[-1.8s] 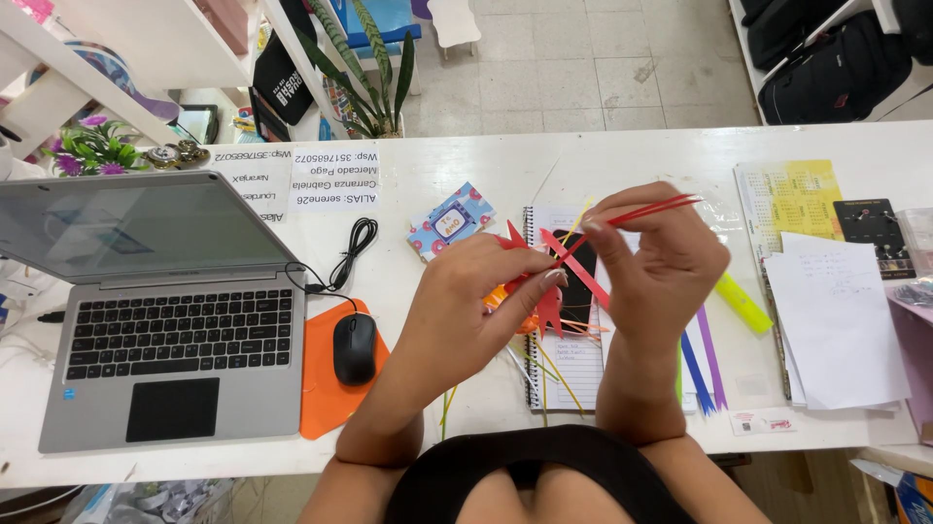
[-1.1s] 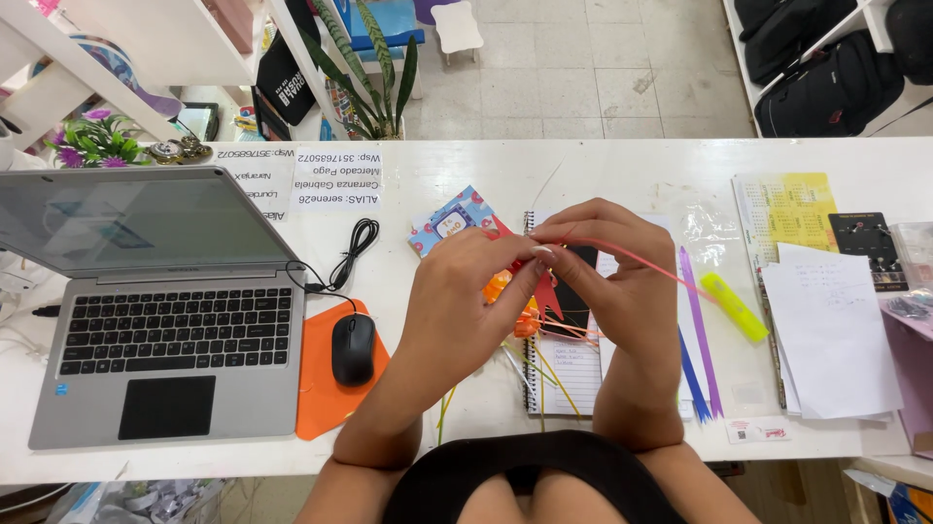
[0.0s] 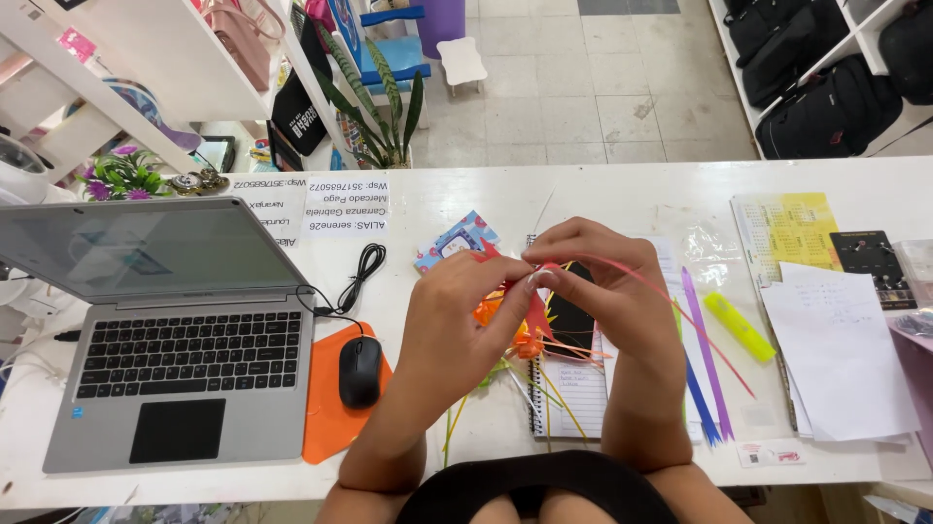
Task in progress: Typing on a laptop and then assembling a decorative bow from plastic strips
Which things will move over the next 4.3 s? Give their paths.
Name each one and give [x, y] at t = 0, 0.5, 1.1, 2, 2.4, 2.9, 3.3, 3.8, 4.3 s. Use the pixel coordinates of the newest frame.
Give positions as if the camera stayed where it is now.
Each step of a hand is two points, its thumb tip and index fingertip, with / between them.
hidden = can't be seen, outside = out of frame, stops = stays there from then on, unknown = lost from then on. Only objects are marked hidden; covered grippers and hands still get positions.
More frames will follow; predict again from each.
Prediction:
red plastic pull bow: [522, 282] [536, 282] [528, 280] [537, 281] [535, 279] [526, 278] [510, 279] [485, 269] [496, 263]
left hand: [536, 282]/[540, 282] [555, 288]/[558, 282] [543, 276]/[545, 275] [548, 275]/[553, 272] [544, 263]/[545, 260] [530, 261]/[536, 261] [504, 255]/[510, 258] [510, 258]/[505, 264] [525, 277]/[529, 274]
right hand: [536, 274]/[529, 255] [579, 239]/[576, 250] [538, 274]/[536, 254] [562, 239]/[556, 246] [554, 249]/[564, 261] [553, 249]/[554, 249] [558, 242]/[549, 239] [524, 268]/[513, 254] [551, 260]/[537, 263]

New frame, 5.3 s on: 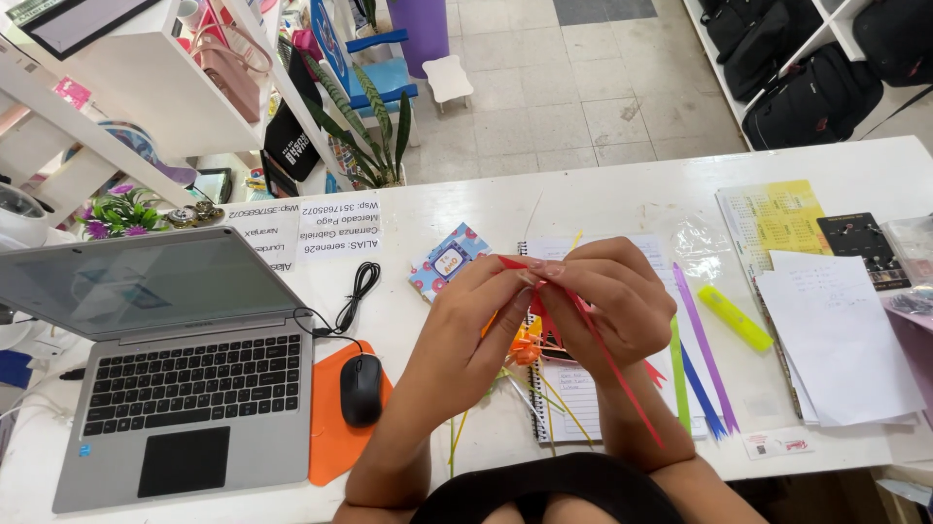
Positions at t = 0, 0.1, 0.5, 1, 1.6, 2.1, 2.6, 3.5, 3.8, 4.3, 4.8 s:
red plastic pull bow: [525, 271] [525, 270] [521, 266] [511, 286] [515, 287] [536, 250] [582, 261] [531, 298] [530, 290] [522, 285] [509, 289]
left hand: [529, 289]/[544, 295] [524, 286]/[546, 288] [510, 273]/[522, 259] [479, 266]/[491, 266] [426, 261]/[442, 255] [429, 263]/[447, 261] [483, 274]/[487, 280] [515, 277]/[492, 226] [548, 306]/[545, 264] [532, 296]/[537, 265] [531, 291]/[524, 281]
right hand: [530, 268]/[545, 272] [525, 271]/[542, 276] [527, 266]/[533, 277] [533, 264]/[531, 271] [533, 263]/[534, 271] [602, 225]/[600, 231] [655, 206]/[654, 220] [561, 237]/[562, 246] [553, 246]/[552, 250] [565, 239]/[566, 246] [587, 224]/[584, 239]

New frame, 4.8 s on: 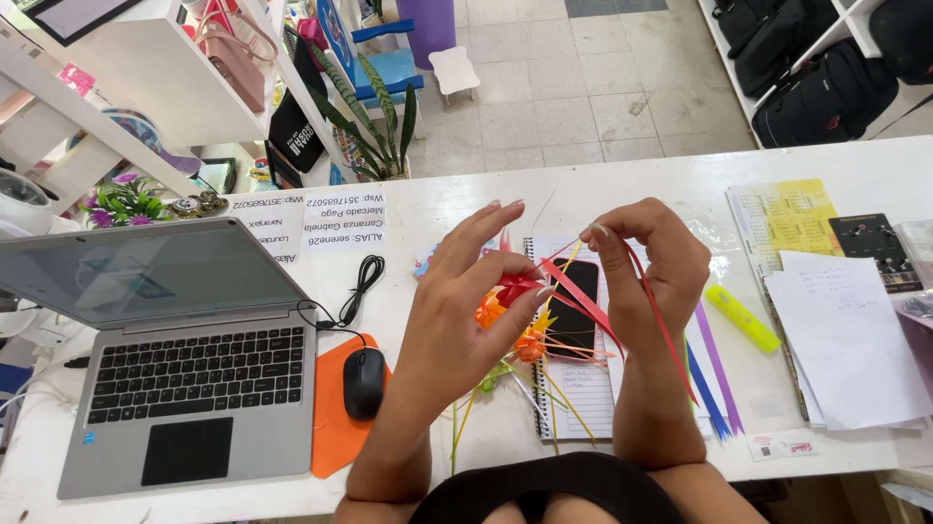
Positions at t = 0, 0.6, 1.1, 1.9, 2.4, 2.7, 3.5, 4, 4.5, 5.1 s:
red plastic pull bow: [518, 287] [480, 274] [503, 280] [467, 239] [478, 241] [495, 250] [520, 276] [487, 249] [480, 241] [470, 239]
left hand: [541, 289]/[533, 279] [511, 263]/[507, 256] [526, 272]/[523, 264] [487, 244]/[476, 226] [491, 241]/[490, 225] [507, 248]/[500, 237] [536, 285]/[534, 261] [497, 249]/[486, 237] [493, 243]/[477, 231] [490, 242]/[476, 230]
right hand: [599, 221]/[596, 236] [554, 248]/[552, 256] [513, 298]/[502, 238] [549, 250]/[535, 263] [529, 310]/[563, 173] [540, 257]/[517, 236] [576, 227]/[557, 252] [529, 287]/[521, 300] [520, 339]/[508, 239] [580, 232]/[530, 201]

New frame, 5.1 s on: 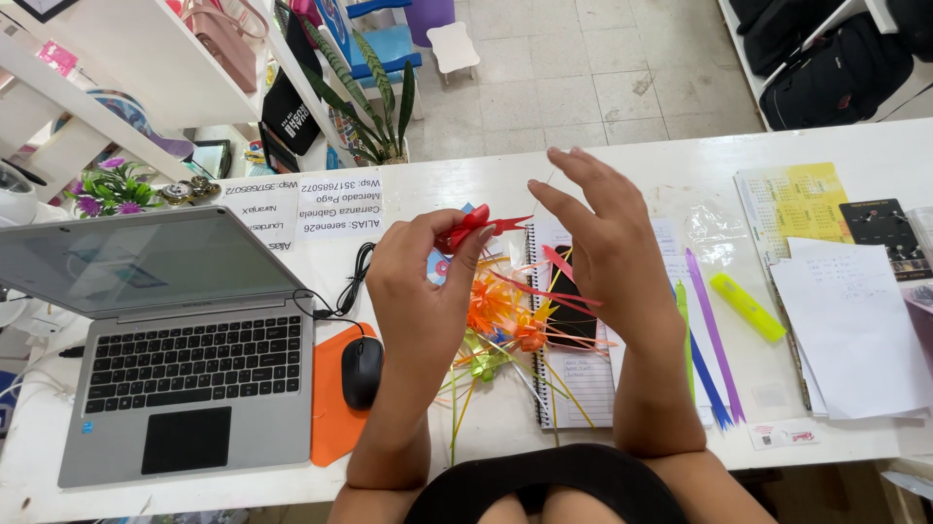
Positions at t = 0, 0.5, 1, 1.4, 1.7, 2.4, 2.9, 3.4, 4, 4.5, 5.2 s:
red plastic pull bow: [469, 227] [507, 242] [516, 246] [512, 248] [512, 253] [505, 259] [487, 285] [514, 287] [502, 283] [494, 286] [494, 286]
red plastic pull bow: [561, 265] [561, 265] [561, 265] [561, 265] [561, 265] [561, 265] [561, 265] [561, 265] [675, 311] [746, 303] [670, 266]
green plastic bow: [485, 360] [485, 360] [485, 360] [485, 360] [485, 360] [485, 360] [485, 360] [485, 360] [456, 327] [446, 324] [446, 324]
orange plastic bow: [490, 298] [490, 298] [490, 298] [490, 298] [490, 298] [490, 298] [490, 298] [490, 298] [500, 307] [510, 294] [510, 294]
left hand: [490, 230]/[475, 217] [522, 251]/[504, 237] [526, 255]/[508, 235] [520, 260]/[507, 232] [515, 259]/[509, 241] [521, 273]/[508, 239] [493, 301]/[495, 271] [515, 303]/[511, 263] [566, 336]/[567, 301] [607, 336]/[611, 302] [600, 308]/[570, 293]
right hand: [585, 218]/[533, 186] [513, 270]/[508, 241] [515, 265]/[511, 251] [513, 269]/[509, 256] [506, 277]/[504, 269] [512, 288]/[517, 286] [531, 327]/[526, 320] [536, 327]/[536, 316] [618, 336]/[635, 318] [609, 322]/[612, 316] [577, 317]/[576, 320]

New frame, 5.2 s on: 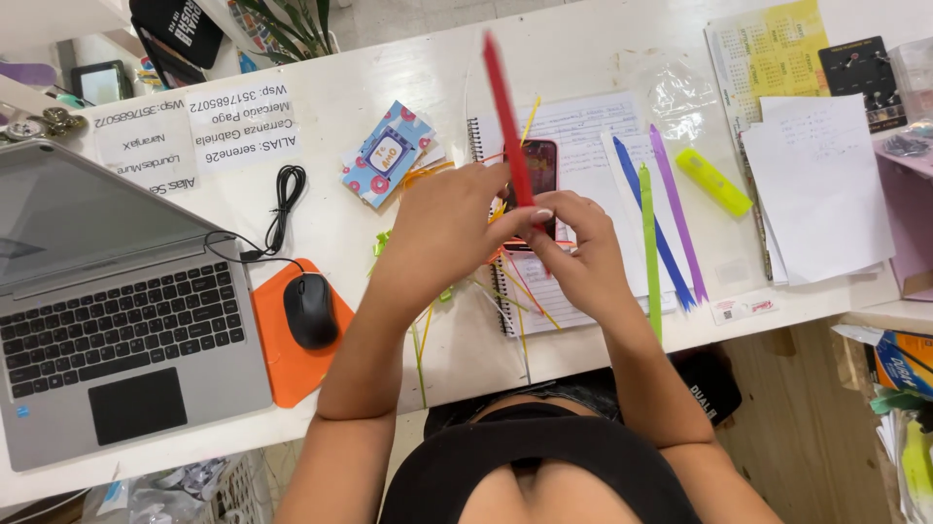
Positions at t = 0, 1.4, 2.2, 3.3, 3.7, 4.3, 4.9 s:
red plastic pull bow: [512, 146] [534, 149] [449, 109] [463, 143] [464, 130] stops
left hand: [546, 211]/[512, 197] [528, 178]/[533, 141] [452, 124]/[461, 119] [483, 150]/[479, 124] [469, 146]/[460, 83] [452, 138]/[416, 84] [461, 147]/[474, 140]
right hand: [526, 223]/[525, 227] [530, 164]/[552, 175] [496, 165]/[486, 167] [506, 189]/[505, 196] [532, 135]/[489, 192] [516, 171]/[485, 187] [579, 98]/[499, 155]

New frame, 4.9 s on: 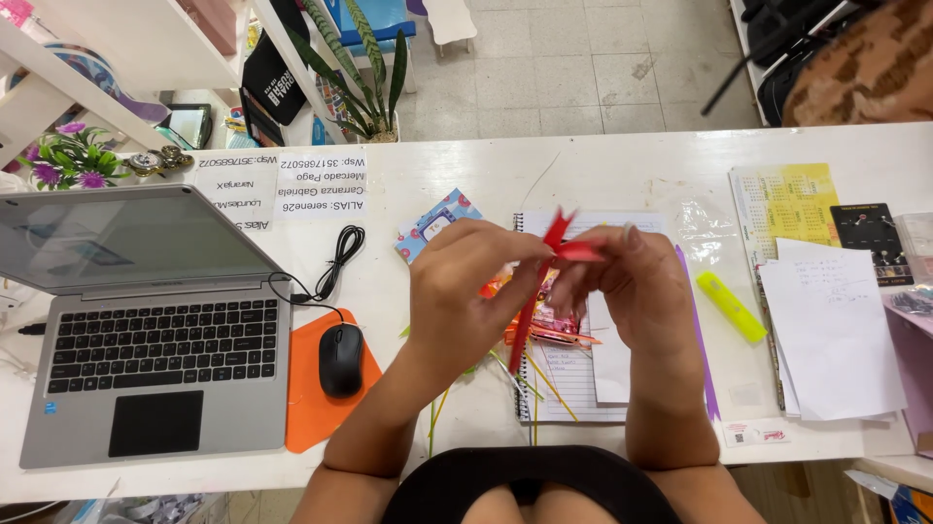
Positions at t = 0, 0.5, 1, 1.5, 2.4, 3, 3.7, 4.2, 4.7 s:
red plastic pull bow: [554, 250] [557, 257] [561, 250] [558, 255] [551, 258] [536, 243] [556, 262] [564, 273] [527, 269]
left hand: [535, 253]/[549, 252] [535, 249]/[554, 245] [529, 249]/[533, 258] [537, 251]/[547, 244] [550, 257]/[558, 247] [552, 255]/[549, 221] [559, 264]/[565, 255] [567, 274]/[579, 267] [540, 267]/[544, 268]
right hand: [633, 233]/[558, 261] [577, 277]/[551, 281] [630, 244]/[547, 258] [578, 267]/[559, 277] [564, 258]/[585, 226] [555, 272]/[569, 235] [559, 265]/[573, 240] [619, 234]/[621, 237] [713, 217]/[700, 226]

